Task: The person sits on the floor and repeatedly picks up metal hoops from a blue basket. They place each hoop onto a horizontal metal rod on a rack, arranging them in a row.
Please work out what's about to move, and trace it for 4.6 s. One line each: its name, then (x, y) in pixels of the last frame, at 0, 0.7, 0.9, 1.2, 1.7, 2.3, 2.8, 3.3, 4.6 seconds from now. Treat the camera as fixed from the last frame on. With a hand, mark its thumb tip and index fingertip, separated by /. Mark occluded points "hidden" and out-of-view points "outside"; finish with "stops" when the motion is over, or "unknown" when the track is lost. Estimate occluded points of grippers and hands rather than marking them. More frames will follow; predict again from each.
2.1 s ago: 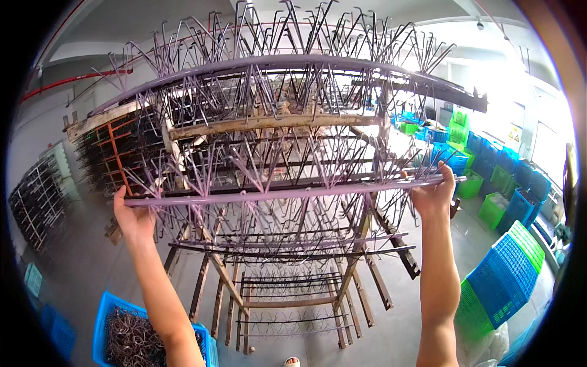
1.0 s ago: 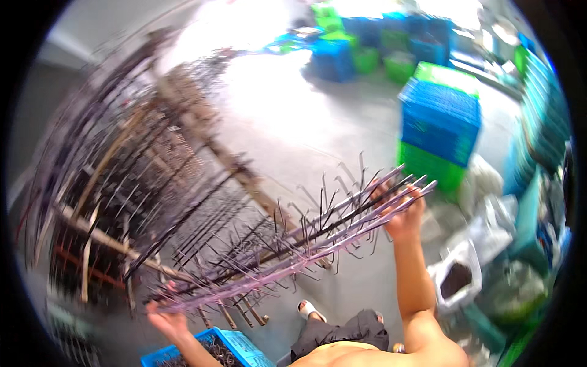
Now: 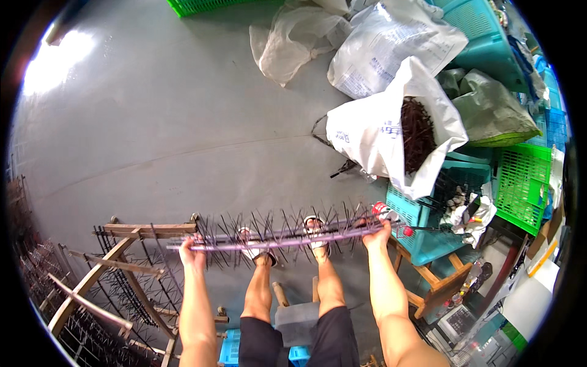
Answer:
bundle of purple hooked rods: (284, 239) (274, 172) (275, 167) stops
left hand: (190, 239)/(188, 238) (201, 155)/(203, 166) (209, 180)/(207, 184) (251, 282)/(255, 286) unknown
right hand: (383, 219)/(377, 216) (360, 173)/(356, 177) (361, 194)/(359, 199) (276, 269)/(278, 266) unknown

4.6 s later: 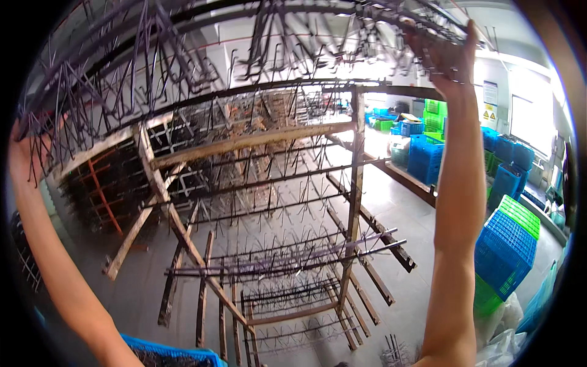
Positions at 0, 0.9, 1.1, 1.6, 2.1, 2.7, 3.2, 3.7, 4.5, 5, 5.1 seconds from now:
bundle of purple hooked rods: (229, 23) outside outside outside outside outside outside outside outside stops
left hand: (27, 108)/(47, 105) outside outside outside outside outside (367, 349)/(370, 353) (367, 340)/(366, 342) (334, 366)/outside (250, 361)/(252, 364) (247, 362)/(249, 364)
right hand: (459, 31)/(416, 26) (445, 335)/(428, 333) (419, 352)/(407, 353) (381, 353)/(372, 352) outside outside unknown

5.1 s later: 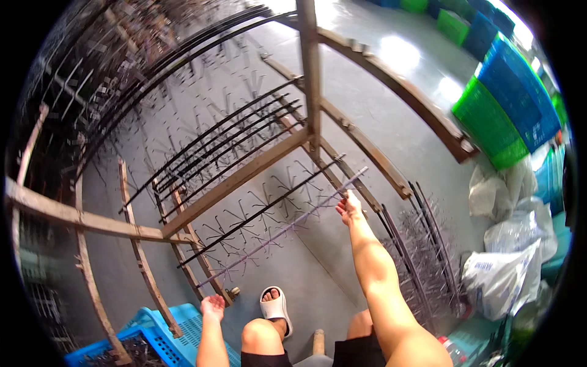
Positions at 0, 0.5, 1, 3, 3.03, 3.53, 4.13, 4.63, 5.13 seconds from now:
single purple hooked rod: (284, 229) (295, 238) (282, 232) (277, 249) (277, 247) (281, 242) (282, 258) stops
left hand: (207, 296)/(211, 297) (198, 280)/(202, 278) (191, 272)/(194, 270) (193, 275)/(197, 275) (193, 275)/(196, 274) (199, 274)/(202, 272) (201, 280)/(204, 278) stops
right hand: (349, 188)/(343, 194) (361, 194)/(358, 195) (353, 185)/(346, 186) (363, 207)/(363, 206) (363, 205)/(362, 204) (360, 197)/(358, 197) (378, 215)/(377, 215) stops

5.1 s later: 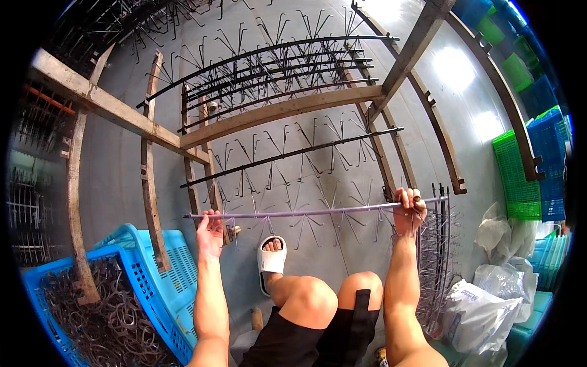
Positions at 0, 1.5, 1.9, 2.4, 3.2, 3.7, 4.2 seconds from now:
single purple hooked rod: (314, 212) (293, 205) (307, 199) stops
blue basket of hoop frames: (99, 312) (99, 312) (99, 312) (108, 317) (108, 329) (107, 323) (104, 325)
left hand: (204, 214)/(207, 211) (175, 240)/(177, 237) (177, 259)/(181, 255) (191, 343)/(174, 336) (187, 366)/outside outside/(170, 366) outside
right hand: (416, 200)/(417, 199) (437, 168)/(434, 169) (357, 242)/(357, 242) (285, 314)/(290, 313) (192, 312)/(188, 296) (174, 285)/(183, 278) (183, 300)/(193, 286)

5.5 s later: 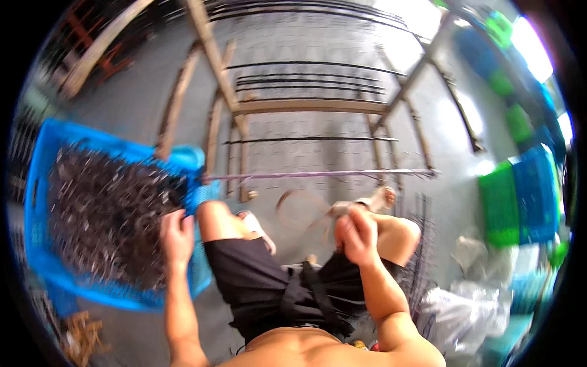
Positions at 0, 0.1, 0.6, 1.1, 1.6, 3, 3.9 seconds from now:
brown eyeglass-shaped hoop frame: (319, 213) (398, 176) (426, 168) (428, 166) stops
brown eyeglass-shaped hoop frame: hidden hidden hidden hidden hidden (136, 219) (198, 187)
left hand: (192, 225)/(185, 215) (178, 223)/(170, 213) (132, 209)/(128, 205) (152, 208)/(149, 203) (144, 206)/(140, 203) (118, 222)/(119, 219) (165, 261)/(164, 248)
right hand: (344, 219)/(337, 213) (407, 194)/(401, 189) (432, 174)/(429, 173) (432, 172)/(429, 172) (430, 169)/(425, 167) (208, 228)/(204, 217) (212, 185)/(210, 187)

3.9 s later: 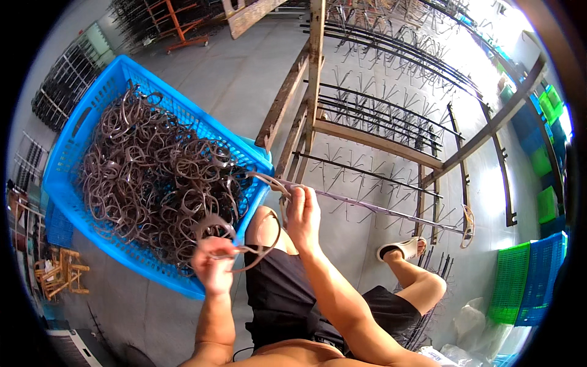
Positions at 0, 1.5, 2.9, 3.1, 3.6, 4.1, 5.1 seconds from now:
brown eyeglass-shaped hoop frame: (278, 189) (450, 217) stops
brown eyeglass-shaped hoop frame: (240, 246) (361, 256) (372, 260) (373, 257) (432, 219) (421, 213) (417, 210)
brown eyeglass-shaped hoop frame: hidden hidden hidden hidden (346, 247) (300, 248) (321, 242)
left hand: (222, 252)/(226, 239) (354, 268)/(360, 254) (356, 261)/(364, 254) (356, 258)/(364, 250) (344, 255)/(351, 240) (299, 244)/(300, 227) (314, 249)/(316, 240)
right hand: (295, 192)/(289, 193) (454, 222)/(450, 219) (452, 220)/(449, 215) (439, 236)/(446, 233) (436, 227)/(434, 222) (433, 214)/(428, 211) (424, 216)/(421, 209)

